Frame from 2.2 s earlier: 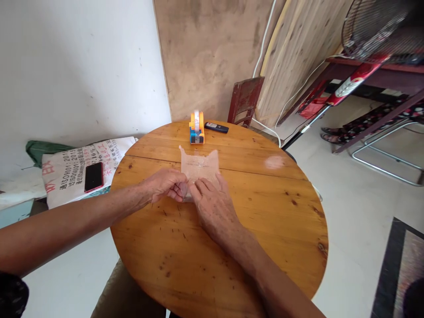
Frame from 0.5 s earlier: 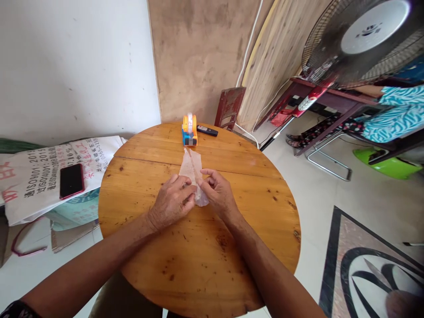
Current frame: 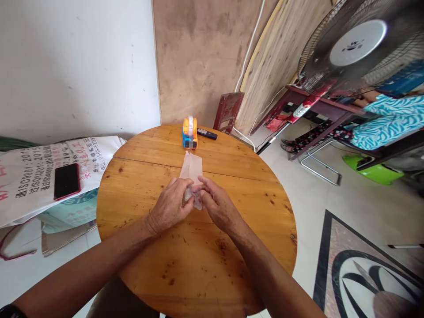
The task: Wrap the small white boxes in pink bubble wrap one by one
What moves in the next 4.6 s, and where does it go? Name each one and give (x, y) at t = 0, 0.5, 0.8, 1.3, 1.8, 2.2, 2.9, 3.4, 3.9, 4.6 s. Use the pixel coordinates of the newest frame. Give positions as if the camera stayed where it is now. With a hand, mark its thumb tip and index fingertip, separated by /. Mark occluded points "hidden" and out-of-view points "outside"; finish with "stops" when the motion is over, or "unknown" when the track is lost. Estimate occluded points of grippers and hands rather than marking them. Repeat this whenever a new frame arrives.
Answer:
pink bubble wrap sheet: (193, 179) (192, 179) (193, 178) (196, 181) (197, 181) (198, 184) (199, 187) (203, 184) stops
left hand: (190, 196)/(194, 186) (190, 194)/(194, 181) (190, 196)/(196, 180) (194, 200)/(195, 177) (192, 199)/(200, 183) (191, 200)/(199, 189) (194, 202)/(198, 173) (193, 201)/(202, 172) (193, 201)/(204, 174) (193, 201)/(205, 176)
right hand: (202, 191)/(194, 177) (198, 208)/(192, 183) (202, 200)/(197, 183) (203, 210)/(198, 180) (216, 182)/(210, 171) (210, 183)/(202, 181) (208, 178)/(202, 180) (221, 162)/(217, 161) (206, 157)/(206, 160) (216, 157)/(211, 151)

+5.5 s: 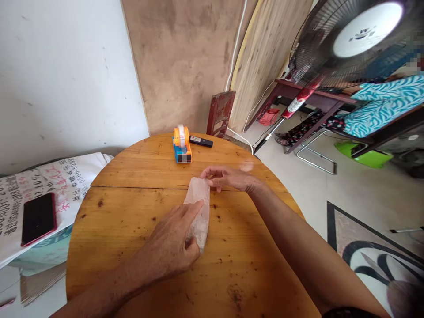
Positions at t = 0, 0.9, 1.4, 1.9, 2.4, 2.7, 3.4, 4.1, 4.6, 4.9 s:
pink bubble wrap sheet: (199, 211) (198, 210) (197, 205) (195, 209) (192, 227) (194, 234) (192, 240) (193, 219) (191, 221) (193, 218)
left hand: (191, 237)/(203, 203) (190, 240)/(206, 224) (190, 235)/(202, 222) (190, 233)/(195, 218) (189, 229)/(181, 217) (187, 234)/(190, 217) (185, 242)/(191, 227) (187, 211)/(183, 217) (192, 212)/(189, 206) (197, 221)/(194, 201)
right hand: (208, 185)/(203, 180) (200, 184)/(197, 169) (198, 180)/(197, 162) (197, 192)/(187, 177) (204, 230)/(194, 208) (201, 246)/(200, 219) (196, 260)/(193, 233) (198, 232)/(201, 187) (194, 228)/(201, 185) (199, 224)/(203, 183)

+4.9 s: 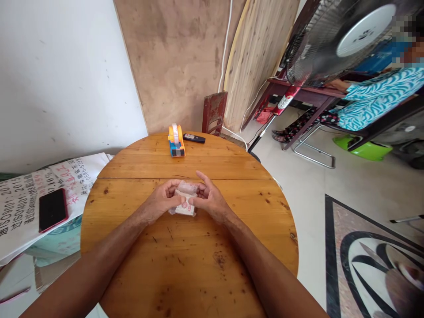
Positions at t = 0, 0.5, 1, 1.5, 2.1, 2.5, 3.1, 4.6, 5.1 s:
left hand: (187, 198)/(186, 186) (186, 198)/(181, 178) (190, 202)/(186, 179) (188, 197)/(184, 179) (184, 196)/(182, 180) (184, 194)/(181, 182) (183, 194)/(181, 183) (176, 187)/(175, 174) (182, 196)/(182, 183)
right hand: (189, 201)/(194, 171) (187, 194)/(193, 173) (189, 187)/(193, 172) (188, 191)/(186, 179) (191, 196)/(183, 184) (191, 195)/(183, 188) (191, 201)/(180, 198) (195, 207)/(190, 180) (190, 210)/(184, 185)

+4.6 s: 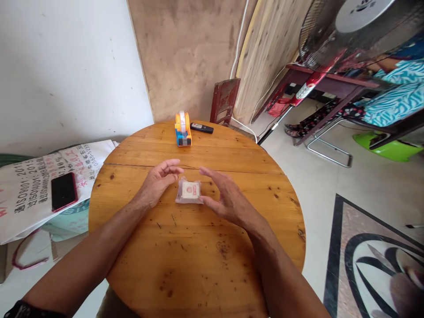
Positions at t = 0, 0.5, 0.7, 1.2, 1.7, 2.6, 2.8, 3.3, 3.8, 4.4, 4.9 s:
pink bubble wrap sheet: (189, 192) (188, 194) (188, 194) (187, 194) (185, 193) (192, 196) (194, 195) (191, 199) (187, 202) (192, 188) (192, 186)
small white box with red logo: (190, 191) (190, 192) (190, 193) (189, 193) (187, 193) (193, 205) (193, 207) (188, 213) (181, 219) (187, 206) (186, 203)
left hand: (181, 175)/(181, 163) (187, 185)/(188, 172) (186, 185)/(188, 172) (180, 176)/(181, 168) (183, 178)/(184, 172) (194, 204)/(197, 172) (195, 204)/(196, 166) (187, 192)/(191, 185) (182, 182)/(185, 176) (183, 174)/(181, 164) (183, 185)/(177, 164)
right hand: (200, 197)/(197, 169) (195, 200)/(190, 175) (194, 203)/(189, 175) (198, 198)/(195, 176) (189, 202)/(189, 194) (208, 174)/(206, 176) (213, 168)/(211, 172) (216, 170)/(217, 178) (204, 179)/(206, 188) (202, 177)/(208, 165) (208, 173)/(210, 162)

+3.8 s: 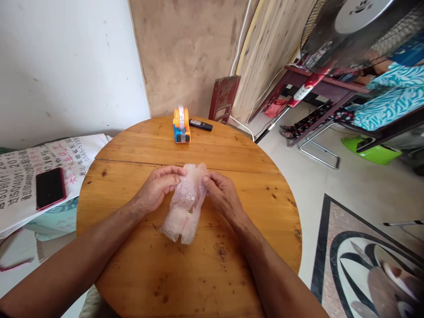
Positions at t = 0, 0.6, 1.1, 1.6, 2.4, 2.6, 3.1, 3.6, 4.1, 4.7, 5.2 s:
pink bubble wrap sheet: (186, 202) (191, 187) (191, 185) (187, 178) (179, 204) (182, 206) (180, 204) (177, 201) (176, 197) (181, 195) (184, 197)
small white box with red logo: (179, 220) (185, 205) (184, 203) (187, 195) stops
left hand: (181, 181)/(184, 174) (182, 173)/(180, 162) (181, 184)/(175, 161) unknown
right hand: (203, 178)/(205, 187) (201, 176)/(208, 163) (207, 172)/(210, 160) (218, 172)/(219, 159) (207, 214)/(205, 230) (204, 201)/(202, 209) (204, 208)/(190, 193) (205, 182)/(205, 177) (194, 187)/(195, 179) (212, 192)/(207, 184) (212, 188)/(207, 179)

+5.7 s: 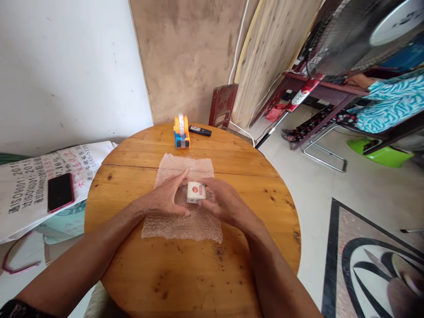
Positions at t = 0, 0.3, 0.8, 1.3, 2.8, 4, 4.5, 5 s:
pink bubble wrap sheet: (184, 200) (184, 200) (184, 200) (184, 200) (192, 200) (185, 197) (185, 197) (175, 196)
small white box with red logo: (196, 192) (244, 183) (246, 181) (246, 181) (246, 181) (246, 181) (246, 181) (237, 180)
left hand: (189, 215)/(189, 167) (188, 217)/(193, 170) (189, 220)/(194, 172) (184, 216)/(184, 171) (187, 205)/(188, 186) (183, 200)/(187, 179) (183, 214)/(193, 186) (183, 213)/(192, 186)
right hand: (204, 198)/(197, 182) (247, 185)/(248, 171) (200, 195)/(192, 176) (196, 191)/(198, 174) (193, 150)/(191, 154) (198, 182)/(197, 172) (213, 178)/(211, 169) (238, 186)/(237, 173)

